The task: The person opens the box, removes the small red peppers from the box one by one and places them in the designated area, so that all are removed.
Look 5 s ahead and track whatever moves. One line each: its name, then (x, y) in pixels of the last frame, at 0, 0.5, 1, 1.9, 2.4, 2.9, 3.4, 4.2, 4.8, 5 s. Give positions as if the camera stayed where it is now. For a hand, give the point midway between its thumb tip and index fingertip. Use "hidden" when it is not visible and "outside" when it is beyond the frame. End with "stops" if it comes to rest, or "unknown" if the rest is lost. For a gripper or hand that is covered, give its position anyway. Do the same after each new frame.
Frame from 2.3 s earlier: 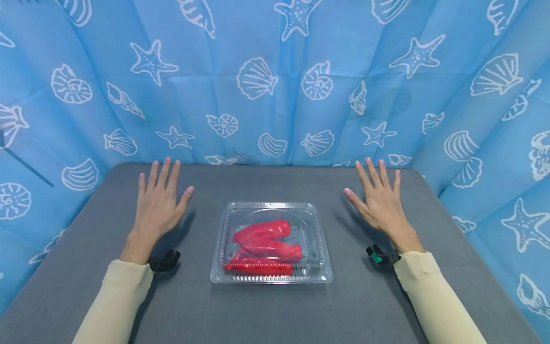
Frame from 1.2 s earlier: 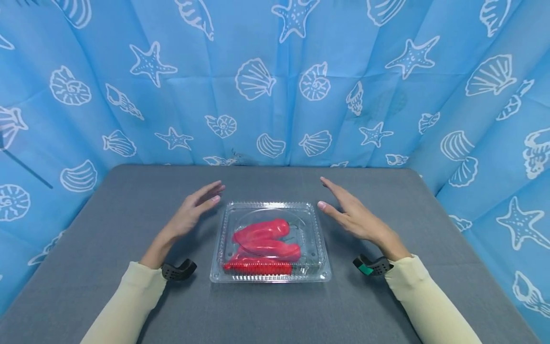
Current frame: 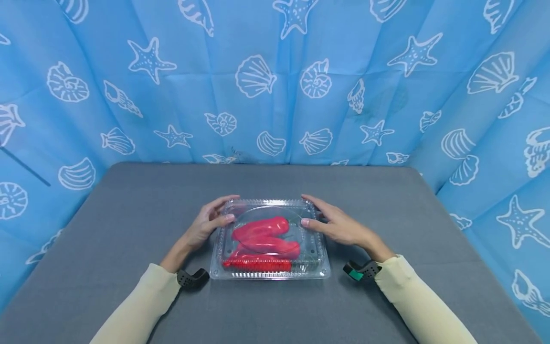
clear plastic clamshell box: (271, 239) (270, 238) (271, 234) (270, 232) (269, 231) (268, 230) (268, 230) stops
left hand: (241, 207) (240, 205) (233, 199) stops
right hand: (309, 208) (308, 208) (310, 202) (312, 199) (312, 199) (313, 195) (300, 238) (304, 234) (306, 230) (307, 229)

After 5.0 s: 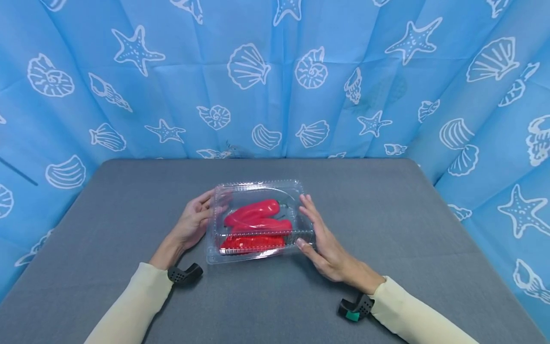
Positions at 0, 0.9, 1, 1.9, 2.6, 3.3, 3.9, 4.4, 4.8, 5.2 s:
red pepper: (264, 226) (264, 226) (264, 226) (264, 226) (264, 226) (264, 226) (264, 226) (266, 240) (276, 221) (311, 175)
left hand: (227, 198) (229, 200) (232, 202) (237, 206) stops
right hand: (304, 225) (314, 208) (318, 201) (310, 188) (313, 189) (313, 188) (279, 236) (274, 246) (282, 225) (318, 178)

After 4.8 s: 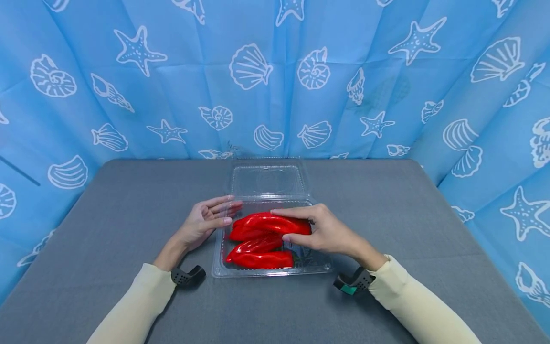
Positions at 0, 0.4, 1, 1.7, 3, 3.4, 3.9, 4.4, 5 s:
red pepper: (279, 225) (314, 177) (335, 181) (338, 180) (331, 183) stops
right hand: (284, 227) (320, 179) (341, 180) (344, 180) (336, 180) (326, 177) (285, 221) (273, 255) (271, 260)

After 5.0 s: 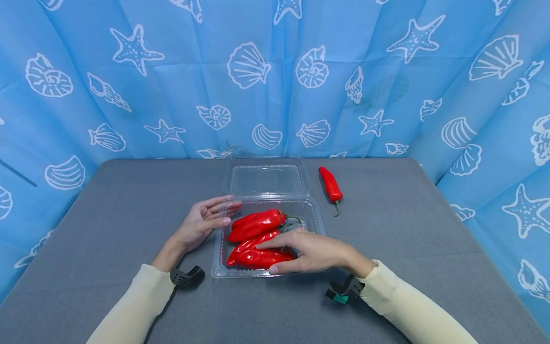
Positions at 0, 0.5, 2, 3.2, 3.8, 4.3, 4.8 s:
red pepper: (264, 259) (267, 260) (343, 168) (346, 180) stops
right hand: (270, 259) (271, 261) (346, 165) (353, 176) (352, 178) (355, 174) (355, 168)

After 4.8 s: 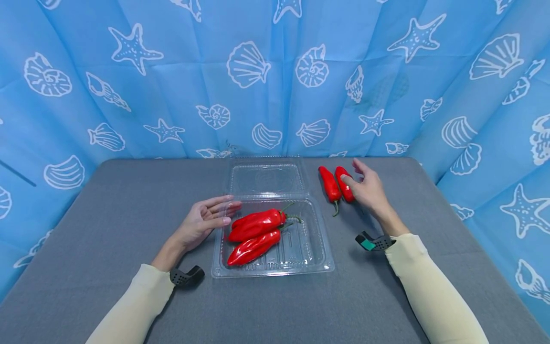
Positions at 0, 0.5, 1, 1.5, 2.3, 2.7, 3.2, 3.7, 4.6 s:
red pepper: (253, 233) (253, 233) (253, 233) (253, 233) (257, 241) (261, 241) (268, 243) (276, 222) (344, 164)
right hand: (355, 167) (329, 172) (288, 206) (271, 227) (271, 244) (271, 242) (272, 246) (279, 224) (347, 163)

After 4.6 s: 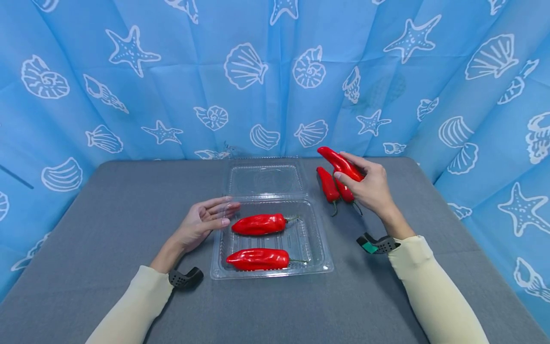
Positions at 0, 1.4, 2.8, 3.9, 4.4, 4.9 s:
red pepper: (341, 164) (364, 177) hidden (361, 185) stops
right hand: (344, 163) (368, 175) (338, 166) (267, 233) (261, 254) (261, 260)

